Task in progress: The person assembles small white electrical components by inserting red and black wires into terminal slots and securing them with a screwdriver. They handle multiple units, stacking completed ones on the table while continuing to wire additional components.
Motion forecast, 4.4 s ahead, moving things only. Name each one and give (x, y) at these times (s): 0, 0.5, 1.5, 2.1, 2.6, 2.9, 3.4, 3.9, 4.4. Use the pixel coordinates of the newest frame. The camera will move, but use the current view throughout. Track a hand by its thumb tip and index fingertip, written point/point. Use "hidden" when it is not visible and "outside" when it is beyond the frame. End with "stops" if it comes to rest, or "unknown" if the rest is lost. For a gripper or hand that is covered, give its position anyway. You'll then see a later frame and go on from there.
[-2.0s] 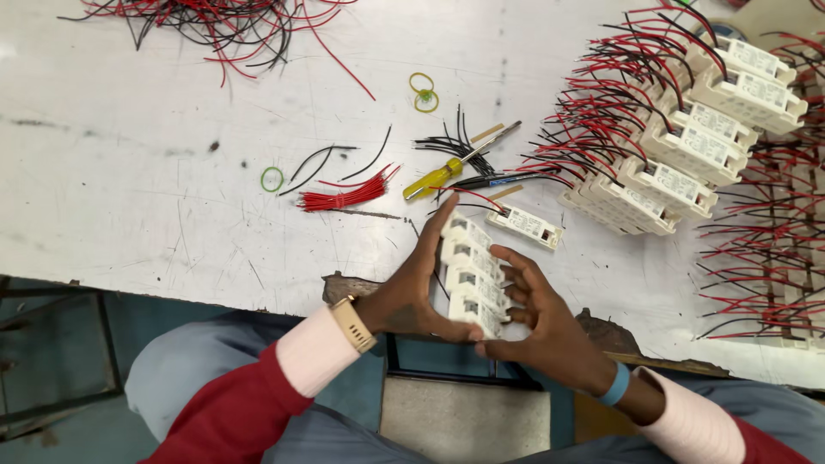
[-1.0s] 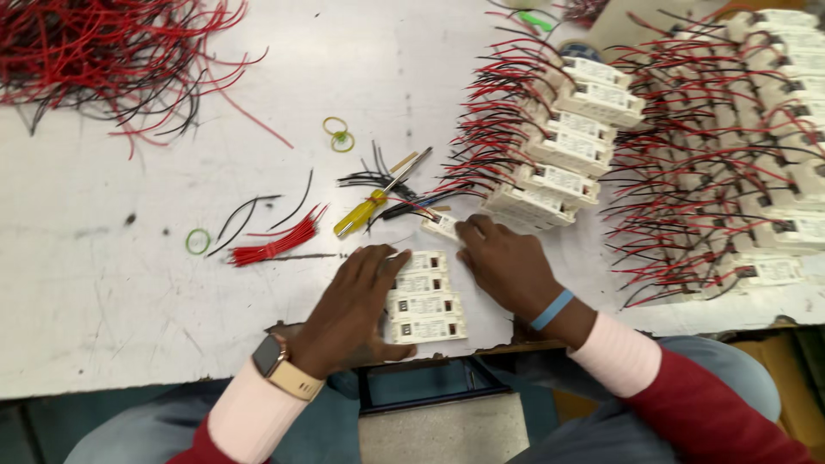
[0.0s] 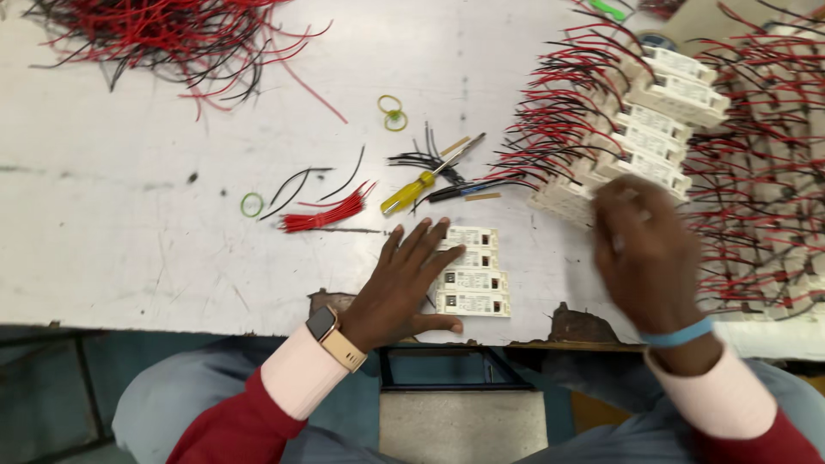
set of four white electrical components: (470, 271) (453, 260) (457, 267) stops
yellow-handled screwdriver: (421, 183) (421, 183) (396, 194) (366, 199) (375, 198) (385, 201) (443, 187) (516, 191) (553, 158)
tied bundle of red wires: (324, 215) (342, 202) (341, 200) (317, 211) (320, 210) (325, 207) (289, 179) stops
small bunch of red wires: hidden hidden hidden hidden hidden (376, 214) (400, 158) (367, 141) (418, 223)
left hand: (460, 328)/(460, 242) (326, 190)/(326, 190) (345, 209)/(339, 195) (343, 226)/(338, 207) (354, 219)/(353, 198) (346, 209)/(348, 198) (373, 185)/(380, 168) (376, 161)/(401, 163) (421, 233)/(420, 228)
right hand: (585, 221)/(586, 201) (457, 280)/(438, 241) (374, 210)/(382, 183) (376, 209)/(363, 198) (391, 203)/(380, 194) (410, 204)/(401, 199) (437, 192)/(425, 170) (482, 196)/(491, 197) (550, 140)/(529, 188)

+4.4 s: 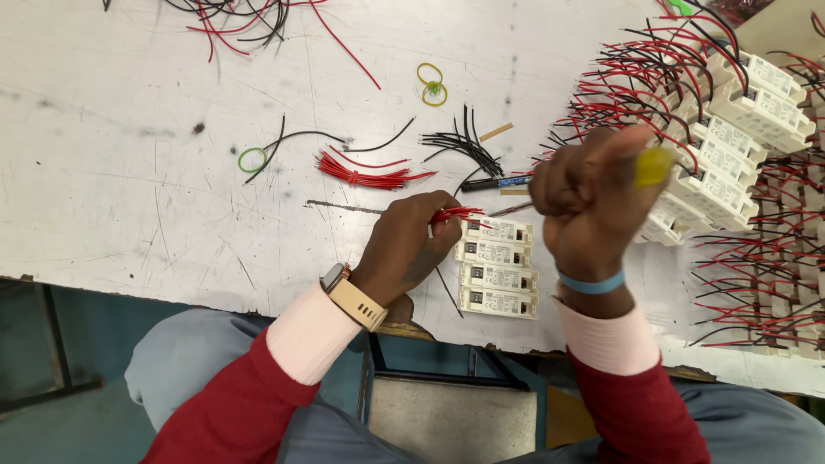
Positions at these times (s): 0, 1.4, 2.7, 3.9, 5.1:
yellow-handled screwdriver: (638, 171) (550, 176) (584, 210) (575, 218) (599, 260)
small bunch of red wires: (452, 214) (460, 222) (469, 239) (460, 244) (464, 276)
left hand: (454, 226)/(452, 220) (461, 234)/(453, 227) (463, 249)/(452, 249) (462, 249)/(459, 246) (456, 284)/(456, 273)
right hand: (648, 152)/(598, 199) (530, 150)/(520, 195) (562, 188)/(552, 228) (557, 196)/(545, 229) (578, 240)/(563, 277)

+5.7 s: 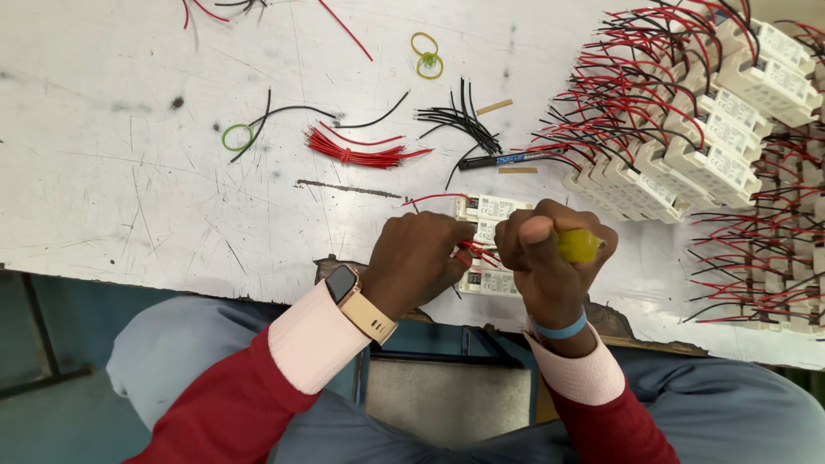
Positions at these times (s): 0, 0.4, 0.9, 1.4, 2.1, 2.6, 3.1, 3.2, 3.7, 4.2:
yellow-handled screwdriver: (572, 246) (694, 264) (686, 283) (626, 272) (618, 274) (617, 276) (617, 275) (622, 274) (593, 267) (762, 283)
small bunch of red wires: (476, 250) (439, 221) (466, 265) (461, 258) (460, 264) (461, 265) (465, 265) (466, 266) (475, 267) (386, 124)
left hand: (467, 260)/(468, 240) (444, 229)/(432, 221) (469, 278)/(461, 266) (472, 270)/(461, 258) (466, 281)/(463, 261) (464, 281)/(459, 261) (465, 280)/(460, 261) (467, 280)/(460, 261) (472, 279)/(465, 260) (384, 135)/(380, 127)
right hand: (544, 227)/(535, 248) (692, 242)/(634, 272) (670, 254)/(627, 294) (593, 235)/(587, 283) (581, 233)/(580, 288) (578, 239)/(576, 279) (575, 240)/(572, 270) (578, 238)/(573, 273) (552, 234)/(558, 280) (731, 232)/(695, 294)

